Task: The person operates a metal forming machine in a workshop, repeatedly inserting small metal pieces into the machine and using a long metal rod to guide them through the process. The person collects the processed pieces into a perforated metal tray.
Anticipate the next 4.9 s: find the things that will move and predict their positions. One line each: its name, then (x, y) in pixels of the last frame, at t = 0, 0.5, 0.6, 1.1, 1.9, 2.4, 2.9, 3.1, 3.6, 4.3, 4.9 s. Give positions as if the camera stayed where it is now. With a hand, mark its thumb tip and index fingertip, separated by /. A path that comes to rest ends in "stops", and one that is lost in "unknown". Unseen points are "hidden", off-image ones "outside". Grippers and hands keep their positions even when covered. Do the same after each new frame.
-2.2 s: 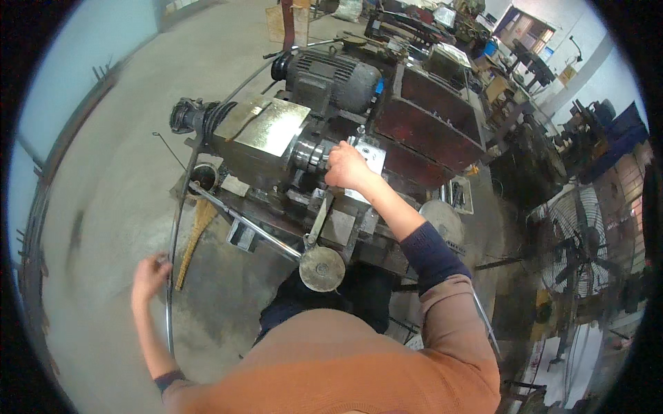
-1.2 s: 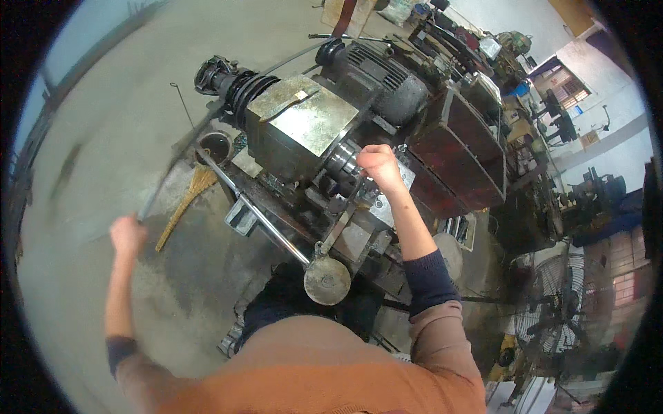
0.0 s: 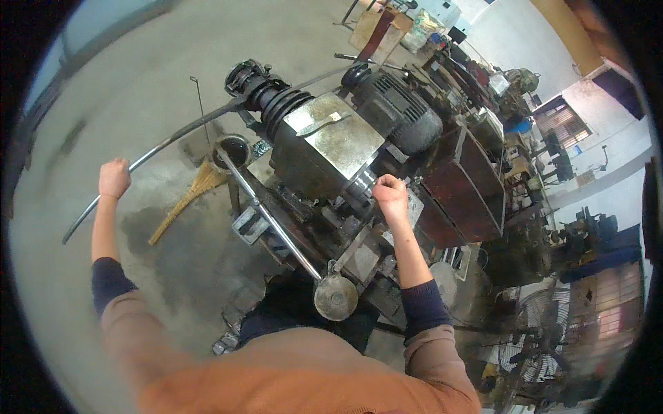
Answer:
long steel clamping lever: (140, 161) (167, 159) (167, 159) (167, 159) (167, 159) (167, 159) (167, 159) (167, 159) (167, 159) (142, 151) (182, 190)
steel feed lever with large disc: (479, 365) (479, 365) (479, 365) (442, 360) (413, 360) (451, 356) stops
left hand: (121, 173)/(121, 171) (236, 229)/(234, 211) (234, 229)/(237, 214) (223, 180)/(219, 177) (235, 176)/(230, 173) (247, 177)/(242, 181) (244, 221)/(231, 216) (248, 227)/(238, 220) (231, 234)/(229, 225) (147, 157)/(139, 157) (186, 205)/(178, 201)
right hand: (374, 189)/(375, 189) (424, 255)/(426, 244) (434, 282)/(435, 274) (430, 366)/(435, 367) (383, 378)/(385, 376) (439, 363)/(450, 358) (377, 346)/(384, 339) (370, 339)/(373, 330) (407, 253)/(410, 238) (366, 203)/(363, 199) (365, 206)/(367, 203)

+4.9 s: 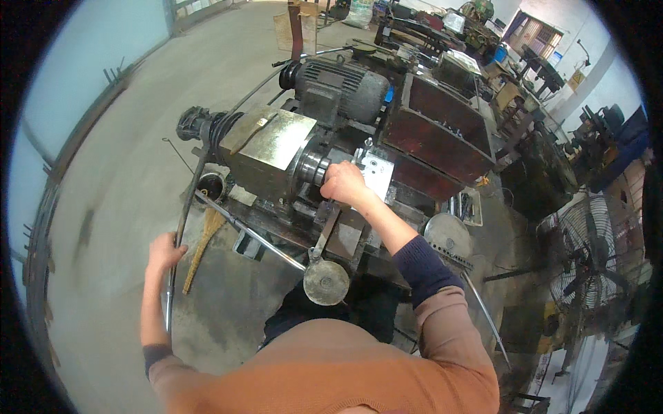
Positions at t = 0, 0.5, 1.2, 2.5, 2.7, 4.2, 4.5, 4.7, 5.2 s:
long steel clamping lever: (179, 236) (186, 230) (167, 214) (168, 220) (178, 218) (152, 248) (138, 228) (151, 212) (162, 219)
small metal workpiece: (327, 174) (452, 121) hidden hidden hidden hidden hidden hidden hidden
small metal workpiece: hidden hidden hidden (432, 360) (473, 327) (330, 170) (331, 170) (333, 175) (333, 175)
left hand: (184, 246)/(178, 246) (198, 230)/(196, 232) (174, 225)/(177, 219) (175, 212)/(179, 210) (176, 220)/(180, 217) (152, 263)/(149, 261) (135, 238)/(134, 234) (157, 220)/(153, 213) (232, 244)/(232, 238)
right hand: (331, 189)/(334, 185) (440, 135)/(443, 119) (473, 307)/(477, 297) (426, 359)/(429, 360) (470, 334)/(466, 329) (331, 175)/(338, 177) (334, 176)/(338, 175) (360, 184)/(359, 178) (469, 280)/(470, 274)

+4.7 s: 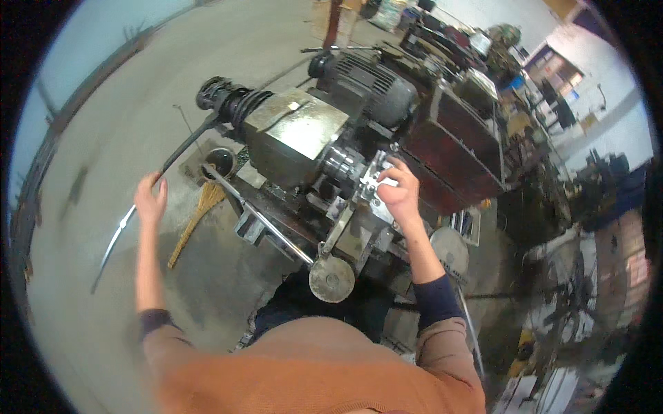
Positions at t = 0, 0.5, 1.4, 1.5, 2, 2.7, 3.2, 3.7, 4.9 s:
long steel clamping lever: (157, 178) (168, 188) (168, 188) (168, 188) (168, 188) (168, 188) (168, 188) (159, 199) (188, 200)
steel feed lever with large disc: (471, 333) (474, 332) (428, 336) (428, 336) (445, 338) (473, 331) stops
small metal workpiece: (358, 172) (358, 172) (358, 172) (358, 172) (358, 172) (358, 172) (358, 172) (354, 172) (395, 151)
left hand: (160, 187)/(158, 179) (232, 224)/(233, 218) (235, 182)/(233, 183) (235, 182)/(233, 183) (229, 182)/(227, 185) (246, 225)/(237, 221) (244, 234)/(238, 228) (159, 204)/(150, 192) (193, 217)/(191, 214)
right hand: (383, 187)/(382, 180) (462, 295)/(463, 290) (414, 356)/(413, 357) (414, 356)/(413, 357) (439, 351)/(450, 348) (392, 327)/(399, 319) (414, 272)/(417, 258) (352, 183)/(353, 179) (392, 165)/(393, 154)

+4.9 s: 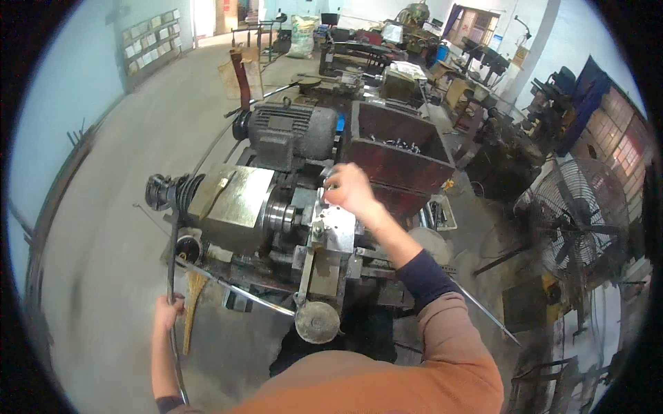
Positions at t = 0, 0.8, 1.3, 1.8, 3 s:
long steel clamping lever: (171, 290) (146, 291) (149, 281) (158, 287) (170, 305)
small metal workpiece: hidden hidden hidden (418, 374) (306, 266)
left hand: (181, 303)/(179, 300) (160, 291)/(161, 285) (160, 282)/(160, 277) (169, 289)/(167, 284) (304, 263)/(303, 273)
right hand: (332, 197)/(331, 186) (464, 328)/(462, 323) (415, 381)/(417, 382) (422, 372)/(424, 371) (322, 294)/(310, 283)

